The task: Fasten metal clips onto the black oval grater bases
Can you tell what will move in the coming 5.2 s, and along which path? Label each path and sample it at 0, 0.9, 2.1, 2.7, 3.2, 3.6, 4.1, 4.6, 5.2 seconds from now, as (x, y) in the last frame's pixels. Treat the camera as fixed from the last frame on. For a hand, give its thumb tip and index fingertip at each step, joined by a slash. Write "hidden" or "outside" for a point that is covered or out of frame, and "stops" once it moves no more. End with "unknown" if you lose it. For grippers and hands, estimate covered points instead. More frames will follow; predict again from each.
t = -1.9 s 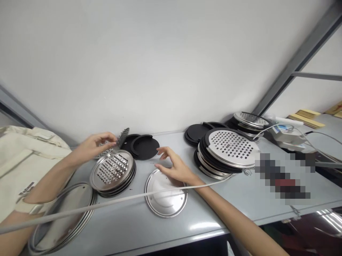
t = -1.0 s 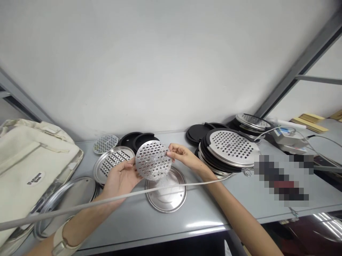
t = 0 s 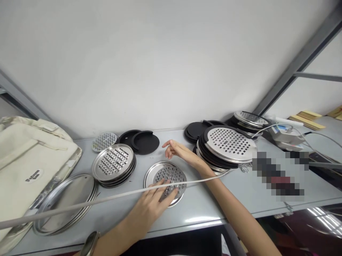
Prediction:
small perforated metal disc: (169, 181) (161, 180) (164, 182) (163, 180) (164, 181) (179, 178) (172, 176) (172, 177) (173, 180)
plain round steel plate: (165, 184) (164, 184) (164, 184) (162, 182) (162, 182) (179, 176) (172, 177) stops
left hand: (157, 200)/(177, 190) (145, 188)/(151, 174) (146, 196)/(152, 190) (170, 190)/(179, 177) (174, 185)/(181, 178) (177, 198)/(178, 169) (176, 200)/(172, 172) (177, 201)/(172, 165) (179, 204)/(173, 162)
right hand: (170, 140)/(164, 148) (167, 196)/(153, 159) (171, 164)/(172, 162) (171, 163)/(169, 163) (170, 162)/(167, 164) (167, 159)/(164, 162) (176, 165)/(171, 161) stops

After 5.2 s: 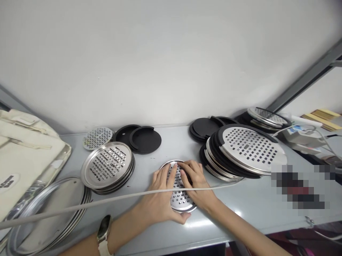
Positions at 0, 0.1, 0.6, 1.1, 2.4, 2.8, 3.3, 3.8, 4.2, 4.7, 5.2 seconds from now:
small perforated metal disc: (178, 186) (178, 187) (179, 186) (177, 184) (173, 179) (173, 179) (172, 180) (172, 180) (172, 180) (169, 182) hidden
plain round steel plate: (178, 186) (178, 187) (178, 187) (177, 185) (174, 180) (173, 179) (173, 181) (173, 181) (173, 181) (170, 182) (169, 183)
large steel grater plate: (107, 166) (107, 166) (107, 166) (107, 166) (107, 166) (107, 166) (106, 164) (104, 165) (102, 166) (111, 163) (169, 176)
left hand: (185, 215)/(179, 167) (185, 215)/(179, 167) (185, 217)/(180, 174) (184, 213)/(179, 170) (172, 206)/(164, 157) (152, 181)/(153, 166) (118, 180)/(119, 182) unknown
right hand: (182, 171)/(176, 165) (182, 172)/(176, 166) (181, 172)/(176, 170) (182, 171)/(179, 168) (184, 167)/(181, 166) (184, 167)/(180, 168) (184, 168)/(180, 169) (185, 169)/(181, 170) (185, 169)/(180, 169) (181, 170)/(178, 164) (183, 157)/(182, 162)

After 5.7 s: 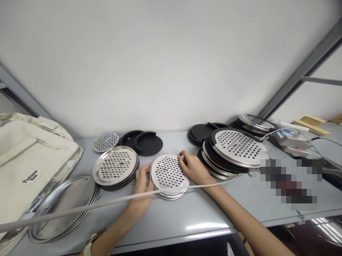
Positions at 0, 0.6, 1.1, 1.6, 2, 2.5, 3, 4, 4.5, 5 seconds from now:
plain round steel plate: (170, 178) (172, 181) (174, 184) stops
large steel grater plate: (169, 174) (174, 180) (175, 181) (175, 183) (175, 182) (175, 182) (173, 180) (175, 180) stops
left hand: (152, 180)/(151, 165) (158, 178)/(151, 166) (158, 180)/(154, 167) (157, 181)/(156, 168) (159, 183)/(156, 174) (158, 182)/(155, 174) (156, 178)/(153, 171) (160, 183)/(159, 170) (160, 186)/(161, 173) (159, 183)/(163, 173)

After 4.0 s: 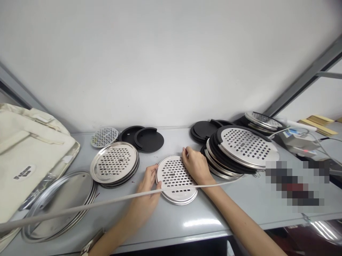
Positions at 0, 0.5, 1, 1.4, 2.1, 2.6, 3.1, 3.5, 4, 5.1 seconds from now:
plain round steel plate: (176, 181) (176, 182) (176, 182) (176, 183) (177, 182) (178, 181) (178, 183) (178, 182) (178, 182) (179, 171)
large steel grater plate: (177, 178) (176, 179) (177, 180) (176, 180) (177, 180) (178, 179) (178, 182) (178, 182) (178, 181) (179, 170)
black oval grater base: (149, 139) (149, 139) (149, 139) (149, 139) (149, 139) (149, 139) (149, 139) (149, 139) (149, 139) (156, 147)
left hand: (161, 182)/(160, 168) (161, 185)/(162, 171) (160, 182)/(165, 171) (166, 191)/(177, 177) (166, 188)/(175, 176) (169, 168)/(164, 156) (166, 164)/(162, 155) (165, 163)/(160, 154) (146, 148)/(148, 141) (149, 138)/(148, 136)
right hand: (184, 151)/(186, 157) (183, 151)/(185, 157) (184, 152)/(186, 157) (183, 152)/(185, 157) (183, 153)/(185, 157) (183, 150)/(185, 157) (182, 149)/(180, 160) (180, 149)/(181, 160) (181, 150)/(183, 161) (189, 143)/(191, 155)

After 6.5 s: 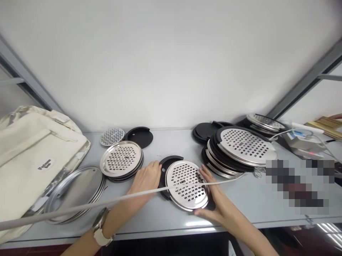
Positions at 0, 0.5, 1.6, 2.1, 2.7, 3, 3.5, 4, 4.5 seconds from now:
large steel grater plate: (186, 185) (181, 182) hidden (178, 182) (178, 181) (177, 180) stops
right hand: (195, 210)/(201, 171) (187, 207)/(190, 167) unknown

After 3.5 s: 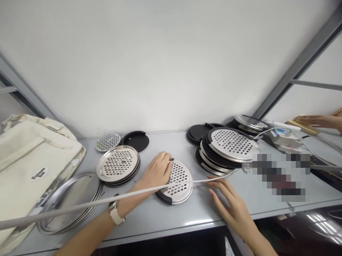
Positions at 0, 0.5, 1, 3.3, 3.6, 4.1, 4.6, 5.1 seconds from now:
small metal clip: hidden hidden hidden (244, 171) (242, 173) (242, 173) (235, 192) (170, 166)
left hand: (170, 163)/(173, 162) (175, 161)/(179, 158) (175, 161)/(178, 156) unknown
right hand: (213, 194)/(207, 186) (250, 180)/(248, 174) (249, 178)/(247, 174) (250, 179)/(244, 171) (251, 181)/(240, 172) (249, 180)/(244, 175) (239, 191)/(238, 188) (169, 162)/(168, 162)

